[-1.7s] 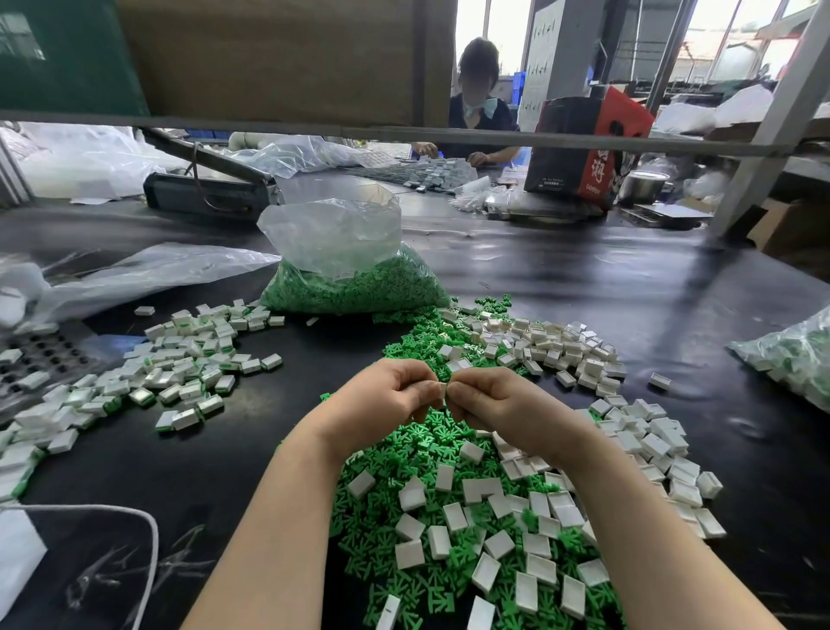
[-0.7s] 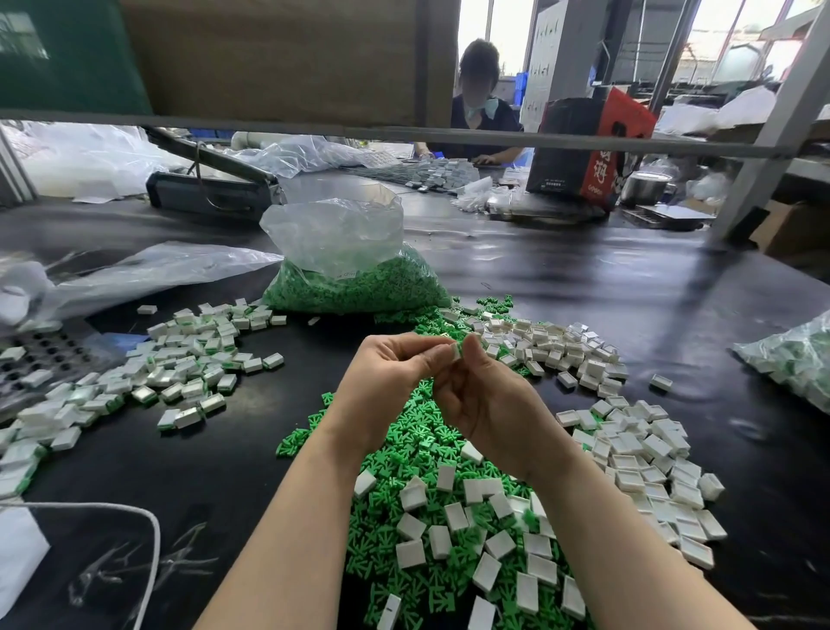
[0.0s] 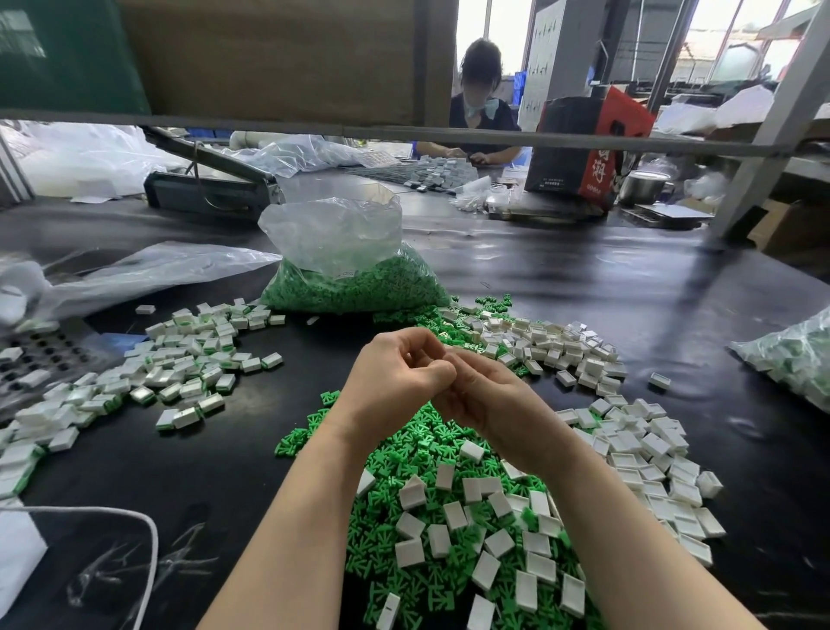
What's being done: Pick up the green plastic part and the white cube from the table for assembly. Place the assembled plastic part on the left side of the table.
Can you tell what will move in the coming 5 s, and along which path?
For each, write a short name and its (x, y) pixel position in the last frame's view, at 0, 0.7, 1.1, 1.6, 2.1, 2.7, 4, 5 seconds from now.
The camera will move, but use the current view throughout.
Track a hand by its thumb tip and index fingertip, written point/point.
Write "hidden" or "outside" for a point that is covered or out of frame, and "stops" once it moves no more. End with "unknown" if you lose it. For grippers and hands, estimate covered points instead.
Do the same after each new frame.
white cube with green insert: hidden hidden hidden hidden (388, 340) hidden (234, 383) (234, 383)
white plastic cube: hidden hidden hidden hidden (485, 428) (485, 429) (439, 359) (437, 347)
left hand: (447, 368)/(450, 373) (451, 368)/(443, 380) (458, 371)/(440, 379) (445, 362)/(441, 374) (385, 339)/(398, 346) (239, 350)/(269, 333) (454, 373)/(445, 360) (444, 353)/(444, 339)
right hand: (440, 359)/(418, 374) (440, 362)/(421, 380) (441, 363)/(420, 380) (441, 349)/(415, 387) (466, 342)/(452, 381) (472, 413)/(473, 409) (430, 425)/(428, 397) (460, 348)/(462, 338)

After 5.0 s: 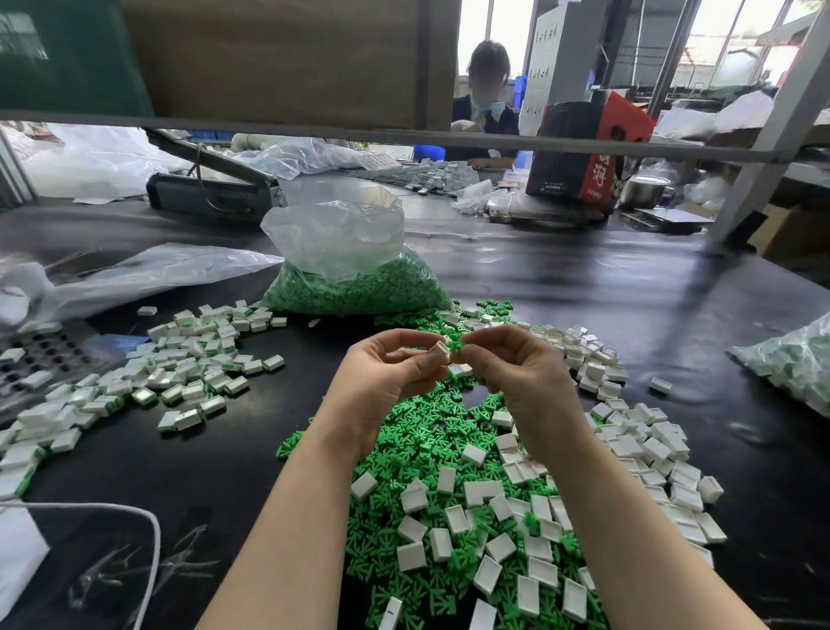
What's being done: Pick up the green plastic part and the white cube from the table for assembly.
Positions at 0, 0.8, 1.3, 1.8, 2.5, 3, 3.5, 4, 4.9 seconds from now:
white plastic cube: (440, 351) (447, 359) (448, 376) (451, 373) (449, 377) hidden hidden hidden (436, 355)
green plastic clip: (455, 347) (453, 360) (454, 376) hidden hidden hidden hidden hidden (463, 372)
left hand: (446, 356)/(446, 343) (449, 367)/(453, 354) (442, 373)/(448, 379) (446, 379)/(458, 376) (442, 380)/(455, 378) (444, 381)/(437, 402) (445, 393)/(441, 407) (447, 382)/(446, 406) (432, 352)/(447, 359)
right hand: (462, 352)/(464, 342) (455, 365)/(457, 357) (455, 379)/(463, 405) (450, 384)/(468, 409) (448, 387)/(460, 412) (450, 386)/(457, 417) (445, 402)/(462, 429) (453, 389)/(465, 412) (461, 375)/(476, 408)

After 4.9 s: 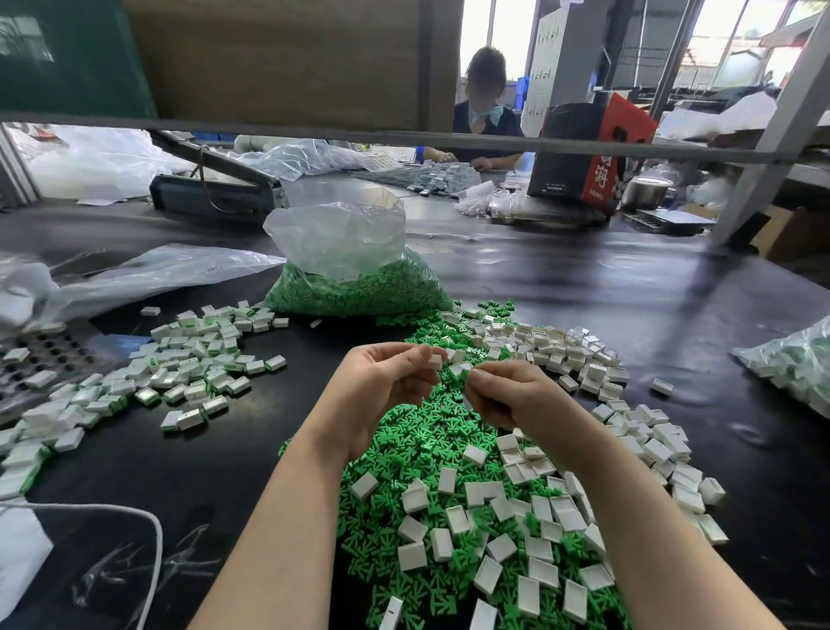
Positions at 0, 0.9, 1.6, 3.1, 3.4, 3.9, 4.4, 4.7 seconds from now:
white plastic cube: (437, 356) (447, 378) (450, 400) (430, 367) (441, 370) (444, 385) (447, 399) (445, 397)
green plastic clip: (464, 373) (454, 382) (455, 399) hidden (456, 370) (453, 384) (451, 399) (450, 397)
left hand: (433, 353)/(449, 360) (451, 383)/(452, 367) (449, 400)/(449, 414) (431, 374)/(431, 357) (444, 379)/(446, 366) (451, 386)/(448, 389) (446, 394)/(444, 414) (445, 398)/(444, 415)
right hand: (462, 376)/(477, 408) (453, 384)/(469, 413) (450, 403)/(474, 428) (462, 370)/(466, 403) (458, 372)/(465, 405) (452, 387)/(472, 416) (449, 399)/(467, 426) (444, 403)/(463, 431)

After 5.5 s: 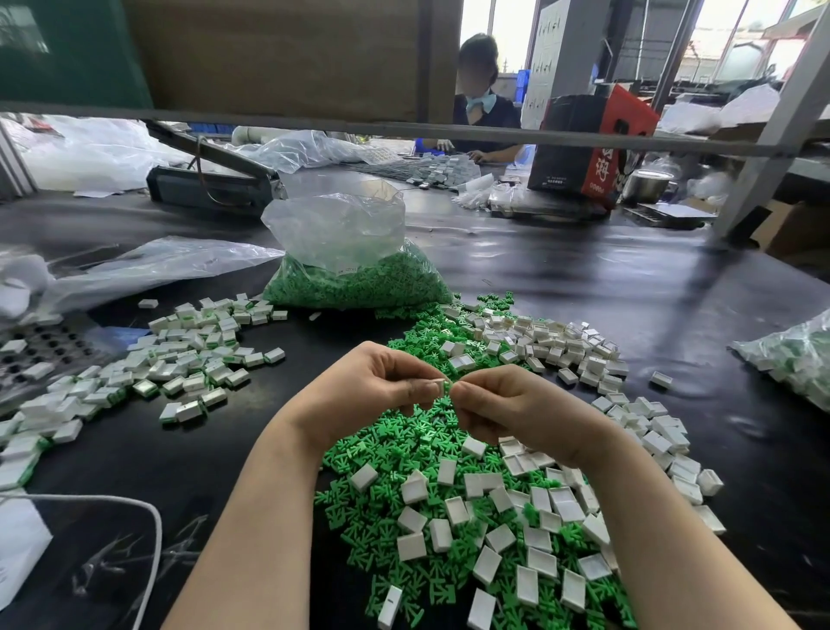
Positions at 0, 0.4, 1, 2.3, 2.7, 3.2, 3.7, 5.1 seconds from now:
white plastic cube: (441, 386) (450, 374) (451, 370) (451, 375) (455, 371) (454, 369) (454, 364) hidden
green plastic clip: (449, 386) (456, 372) (457, 367) (458, 373) (460, 368) (459, 366) (460, 362) hidden
left hand: (441, 390)/(452, 387) (451, 378)/(462, 373) (455, 371)/(464, 378) (451, 378)/(462, 384) (454, 372)/(467, 380) (453, 370)/(465, 373) (451, 368)/(464, 379) (452, 377)/(461, 383)
right hand: (448, 393)/(462, 424) (462, 366)/(434, 390) (463, 361)/(435, 379) (463, 361)/(440, 380) (467, 354)/(434, 372) (457, 355)/(418, 355) (463, 348)/(423, 367) (451, 361)/(420, 363)

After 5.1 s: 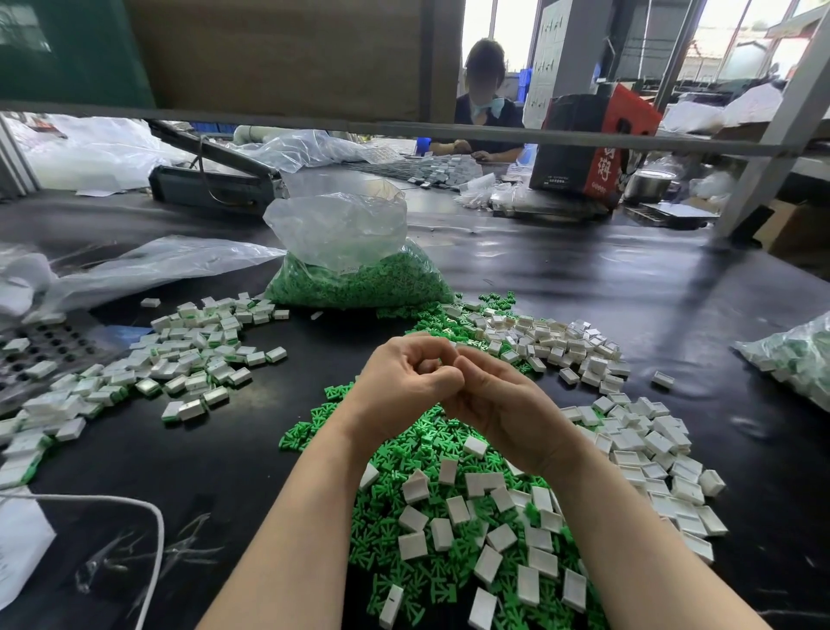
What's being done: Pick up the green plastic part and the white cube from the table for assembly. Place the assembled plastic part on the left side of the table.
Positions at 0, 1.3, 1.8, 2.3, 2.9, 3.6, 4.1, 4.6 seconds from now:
white plastic cube: hidden (456, 361) (459, 365) (302, 367) (263, 376) stops
green plastic clip: hidden (459, 357) (464, 350) (308, 363) hidden hidden hidden hidden
white plastic cube: hidden hidden hidden (505, 412) (503, 411) (446, 350) (444, 341) (429, 339)
left hand: (453, 376)/(463, 383) (457, 362)/(472, 370) (459, 359)/(469, 361) (311, 364)/(303, 370) (352, 333)/(349, 322) (454, 354)/(447, 348) (457, 350)/(450, 342) (440, 346)/(435, 334)
right hand: (452, 361)/(421, 362) (461, 349)/(434, 372) (464, 343)/(430, 376) (489, 360)/(487, 372) (491, 404)/(495, 398) (445, 417)/(439, 391) (438, 422)/(440, 409) (458, 370)/(459, 355)

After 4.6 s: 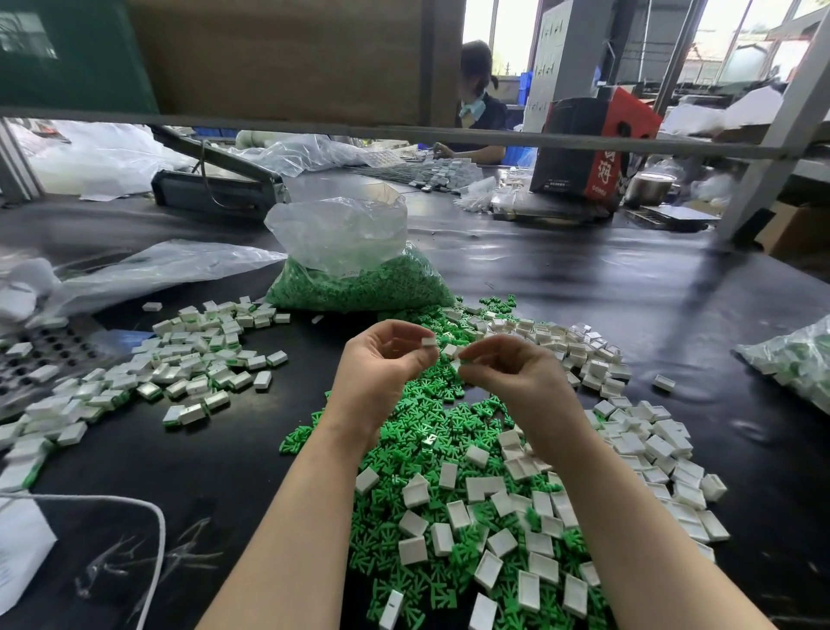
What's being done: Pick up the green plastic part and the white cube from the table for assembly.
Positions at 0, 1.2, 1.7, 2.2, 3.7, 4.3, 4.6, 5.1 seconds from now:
white plastic cube: (429, 343) (458, 349) (457, 352) (449, 370) hidden (459, 362) stops
green plastic clip: (455, 365) (471, 341) (468, 344) (457, 372) hidden (464, 361) stops
left hand: (441, 349)/(436, 338) (465, 353)/(453, 345) (459, 351)/(450, 348) (445, 367)/(447, 377) (446, 380)/(448, 395) (453, 361)/(462, 358) (457, 358)/(470, 358) (454, 361)/(468, 365)
right hand: (458, 374)/(459, 359) (475, 338)/(476, 334) (469, 347)/(470, 340) (459, 364)/(463, 359) (449, 384)/(465, 411) (466, 360)/(457, 398) (469, 347)/(435, 366) (471, 352)/(448, 368)

